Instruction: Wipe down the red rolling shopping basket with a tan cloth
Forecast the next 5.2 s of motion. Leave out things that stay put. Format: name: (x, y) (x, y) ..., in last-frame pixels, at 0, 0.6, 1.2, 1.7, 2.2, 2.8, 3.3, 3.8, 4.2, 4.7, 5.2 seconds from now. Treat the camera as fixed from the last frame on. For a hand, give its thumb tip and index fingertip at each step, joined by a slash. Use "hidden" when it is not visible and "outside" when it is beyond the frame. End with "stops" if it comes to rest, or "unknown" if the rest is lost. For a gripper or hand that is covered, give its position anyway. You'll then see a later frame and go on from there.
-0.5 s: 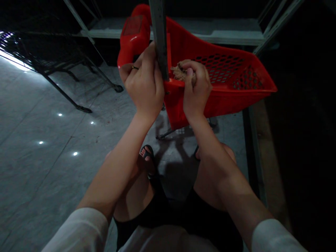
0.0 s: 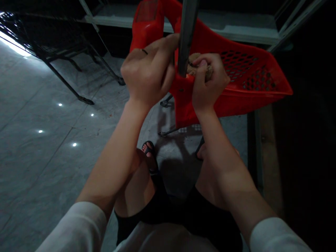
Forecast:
red rolling shopping basket: (210, 70) (198, 64) (192, 56) (188, 56) (186, 59) (186, 61) (195, 59) (194, 55) (182, 63) (190, 60) (189, 65)
tan cloth: (198, 67) (214, 77) (218, 55) (229, 51) (194, 53) (215, 59) (224, 60) (215, 55) (240, 57) (273, 73) (269, 47)
left hand: (172, 64)/(183, 45) (152, 53)/(148, 59) (183, 64)/(190, 63) (177, 61)/(190, 41) (176, 51)/(184, 53) (180, 51)/(189, 59) (192, 55)/(194, 61) (202, 52)/(201, 61) (150, 37)/(156, 34) (175, 50)/(181, 44) (146, 54)/(155, 73)
right hand: (203, 63)/(191, 68) (217, 78)/(212, 79) (229, 54)/(219, 57) (220, 71)/(211, 66) (208, 61)/(190, 58) (237, 59)/(216, 67) (249, 53)/(225, 65) (230, 54)/(213, 47) (264, 73)/(247, 61) (218, 55)/(212, 51) (284, 48)/(268, 40)

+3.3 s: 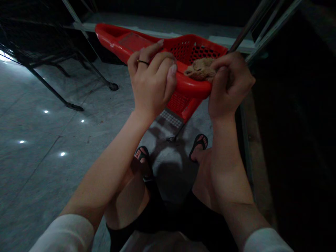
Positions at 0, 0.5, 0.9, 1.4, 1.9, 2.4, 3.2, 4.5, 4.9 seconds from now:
red rolling shopping basket: (178, 69) (177, 65) (169, 71) (174, 70) (173, 74) (184, 64) (181, 54) (171, 38) (171, 48)
tan cloth: (204, 70) (195, 67) (217, 68) (245, 82) (241, 59) (193, 60) (193, 50) (192, 40) (227, 26)
left hand: (174, 66)/(179, 71) (184, 63)/(184, 70) (136, 47)/(142, 45) (158, 61)/(165, 55) (131, 65)/(142, 81) (151, 72)/(154, 85) (146, 67)/(152, 73) (144, 57)/(151, 68) (145, 56)/(153, 68)
right hand: (223, 65)/(206, 74) (206, 67)/(193, 59) (238, 83)/(223, 72) (197, 66)/(194, 62) (253, 61)/(240, 53) (170, 82)/(160, 69) (177, 74)/(167, 64) (163, 58)/(153, 51) (237, 36)/(226, 30)

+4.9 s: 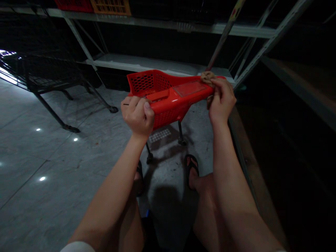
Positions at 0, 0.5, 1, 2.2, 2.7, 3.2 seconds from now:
red rolling shopping basket: (167, 97) (166, 95) (170, 99) (182, 102) (182, 101) (178, 102)
tan cloth: (209, 79) (170, 97) (194, 105) (244, 82) (202, 116) (203, 107)
left hand: (146, 104)/(152, 108) (153, 115)/(164, 110) (173, 109)/(179, 107) (167, 114)/(173, 121) (164, 113)/(170, 118) (168, 115)/(174, 118)
right hand: (218, 86)/(209, 81) (180, 99)/(170, 93) (207, 104)/(194, 99) (244, 88)/(243, 85) (214, 117)/(198, 114) (209, 101)/(203, 102)

